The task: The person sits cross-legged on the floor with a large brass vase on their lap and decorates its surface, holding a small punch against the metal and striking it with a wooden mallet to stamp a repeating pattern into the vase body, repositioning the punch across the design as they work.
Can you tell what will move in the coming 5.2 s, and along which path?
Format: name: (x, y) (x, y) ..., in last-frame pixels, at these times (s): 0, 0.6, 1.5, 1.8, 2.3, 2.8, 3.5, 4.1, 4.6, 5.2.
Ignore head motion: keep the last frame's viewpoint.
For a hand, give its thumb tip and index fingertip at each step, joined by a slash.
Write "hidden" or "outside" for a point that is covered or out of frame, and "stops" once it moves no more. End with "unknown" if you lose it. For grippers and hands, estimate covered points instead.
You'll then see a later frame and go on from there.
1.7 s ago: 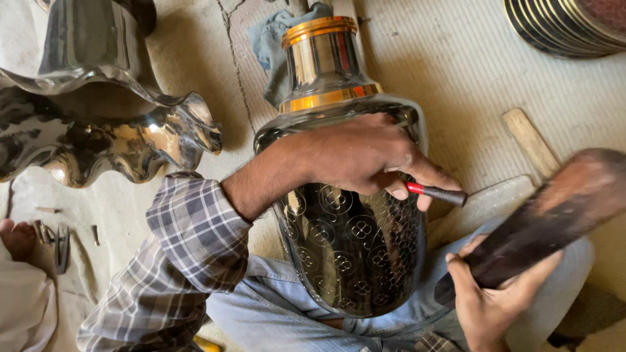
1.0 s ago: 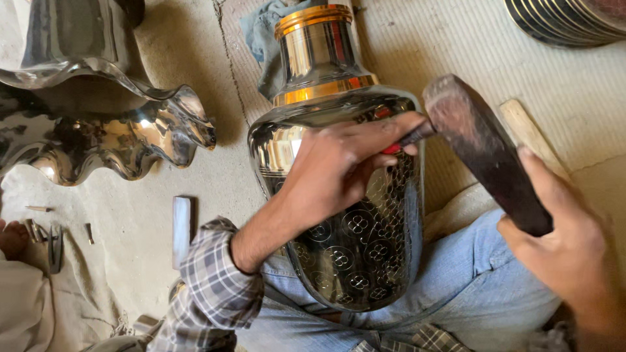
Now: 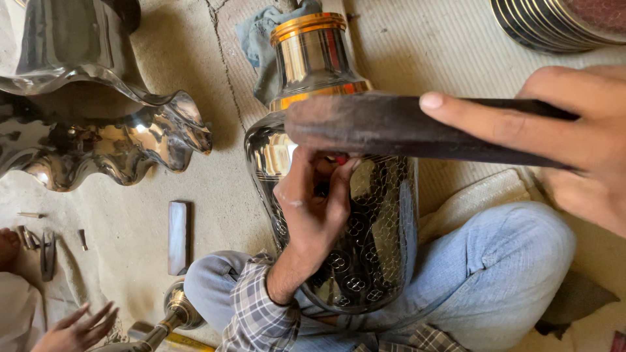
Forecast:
small metal punch with red band: (338, 158) (390, 144) (417, 188) (417, 190) (407, 166) (353, 151) (329, 168) (383, 154) (409, 181) (390, 162)
dark wooden mallet: (430, 127) (494, 140) (515, 209) (488, 208) (536, 168) (447, 126) (391, 123) (534, 124) (515, 203) (580, 158)
left hand: (350, 160)/(332, 134) (383, 161)/(395, 121) (394, 195)/(448, 177) (392, 200)/(444, 183) (369, 178)/(423, 150) (355, 165)/(347, 127) (344, 172)/(319, 149) (376, 170)/(390, 133) (379, 187)/(434, 168) (363, 178)/(392, 145)
right hand: (495, 138)/(437, 103) (503, 188)/(550, 133) (454, 253)/(514, 216) (457, 253)/(539, 215) (477, 225)/(533, 167) (514, 175)/(503, 99) (512, 142)/(430, 98) (513, 193)/(542, 163) (466, 250)/(512, 198) (511, 197)/(529, 185)

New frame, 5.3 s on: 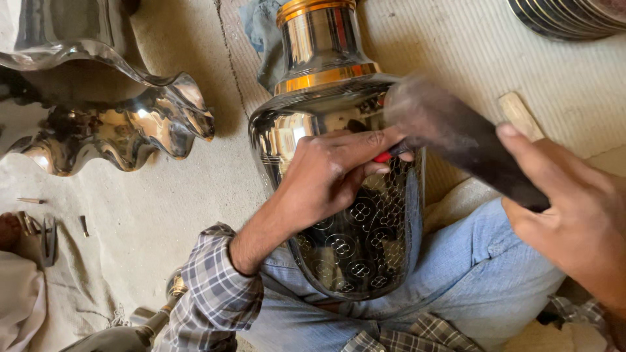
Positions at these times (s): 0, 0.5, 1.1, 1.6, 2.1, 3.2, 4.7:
small metal punch with red band: (393, 152) (352, 144) (367, 146) (410, 165) (429, 182) (405, 161) hidden
dark wooden mallet: (466, 143) (433, 99) (580, 85) (488, 160) (537, 219) (492, 165) (396, 149)
left hand: (369, 165)/(398, 131) (359, 160)/(346, 124) (371, 162)/(365, 126) (373, 176)/(424, 152) (385, 177)/(438, 176) (372, 171)/(424, 140) (341, 178)/(304, 163)
right hand: (508, 194)/(525, 143) (514, 158)/(473, 83) (524, 159)/(523, 116) (497, 214)/(542, 154) (481, 249)/(568, 223) (511, 209)/(536, 180) (513, 148)/(394, 136)

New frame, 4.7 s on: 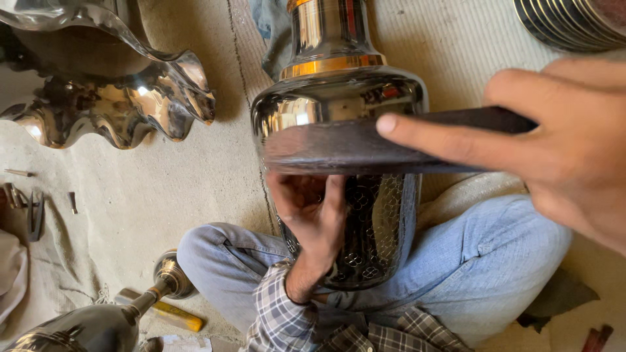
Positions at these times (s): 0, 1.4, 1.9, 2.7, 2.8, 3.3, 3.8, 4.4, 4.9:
small metal punch with red band: hidden (413, 176) (413, 203) (389, 152) (393, 152) (353, 152) (330, 167) (342, 156) (368, 155)
dark wooden mallet: (396, 144) (552, 208) (536, 237) (562, 233) (505, 160) (431, 120) (374, 84) (422, 111) (441, 130)
left hand: (338, 170)/(303, 152) (374, 177)/(431, 168) (387, 202)/(430, 199) (365, 169)/(396, 133) (367, 167)/(393, 136) (355, 167)/(345, 132) (346, 171)/(334, 154) (354, 165)/(336, 142) (373, 164)/(369, 130)
right hand: (510, 150)/(396, 129) (481, 241)/(592, 206) (454, 250)/(536, 230) (503, 222)/(531, 216) (503, 212)/(532, 183) (511, 170)/(469, 107) (506, 142)/(443, 89) (505, 141)/(474, 77) (510, 176)/(476, 101)

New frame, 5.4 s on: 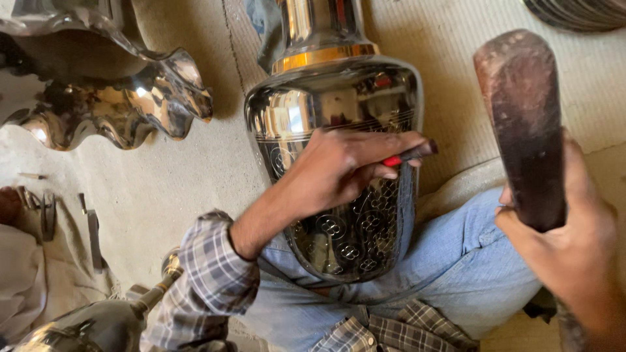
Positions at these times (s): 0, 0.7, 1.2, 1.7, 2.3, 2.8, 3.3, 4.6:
small metal punch with red band: (406, 156) (412, 201) (376, 145) (377, 148) hidden hidden (338, 158) (405, 178)
dark wooden mallet: (526, 132) (467, 212) (512, 179) (472, 117) (391, 147) (395, 149) (419, 99) (552, 244)
left hand: (378, 164)/(417, 139) (387, 195)/(432, 192) (373, 164)/(379, 120) (368, 161)/(376, 125) (339, 173)/(325, 154) (340, 169)/(314, 149) (352, 164)/(338, 143) (378, 181)/(418, 170)
right hand: (501, 211)/(541, 137) (456, 247)/(531, 223) (473, 235)/(512, 203) (490, 189)/(496, 127) (500, 165)/(428, 119) (510, 170)/(429, 127) (498, 165)/(472, 107) (491, 244)/(609, 237)

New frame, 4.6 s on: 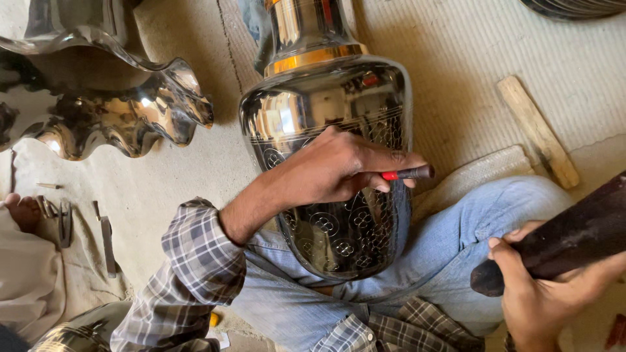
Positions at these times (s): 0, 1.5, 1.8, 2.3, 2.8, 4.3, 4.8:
small metal punch with red band: (403, 174) (358, 154) (353, 154) (342, 156) (363, 152) (402, 171) (395, 168)
dark wooden mallet: (560, 237) (479, 116) (425, 122) (428, 111) (450, 104) (487, 220) (490, 193)
left hand: (376, 178)/(415, 165) (362, 160)/(363, 125) (355, 165)/(352, 134) (353, 164)/(333, 140) (365, 166)/(359, 136) (375, 177)/(417, 155) (373, 175)/(408, 150)
right hand: (497, 239)/(618, 227) (497, 187)/(519, 120) (504, 188)/(496, 111) (492, 164)/(489, 94) (492, 182)/(483, 113) (448, 258)/(519, 231) (472, 248)/(505, 203)

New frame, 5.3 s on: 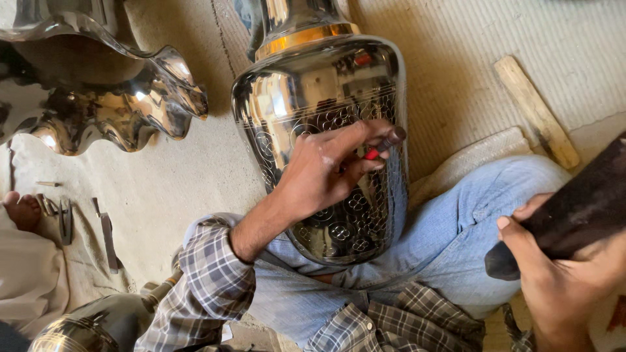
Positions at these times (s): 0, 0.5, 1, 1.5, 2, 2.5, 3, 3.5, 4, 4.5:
small metal punch with red band: (381, 147) (404, 167) (379, 141) (374, 149) (375, 148) (376, 147) (377, 146) (408, 176) (405, 167) (394, 153)
dark wooden mallet: (567, 215) (501, 179) (510, 183) (477, 123) (384, 133) (393, 176) (523, 195) (497, 218) (510, 202) (482, 164)
left hand: (373, 163)/(388, 128) (379, 172)/(415, 157) (371, 159)/(392, 127) (366, 161)/(377, 130) (342, 168)/(329, 154) (343, 189)/(309, 181) (373, 160)/(384, 127) (392, 186)/(433, 166) (380, 176)/(428, 160) (366, 162)/(400, 142)
right hand: (503, 216)/(558, 190) (462, 239)/(509, 188) (462, 224)/(531, 184) (485, 187)/(506, 124) (498, 171)/(435, 117) (495, 182)/(412, 161) (475, 238)/(502, 222) (447, 251)/(504, 221) (468, 245)/(557, 216) (490, 219)/(531, 160)

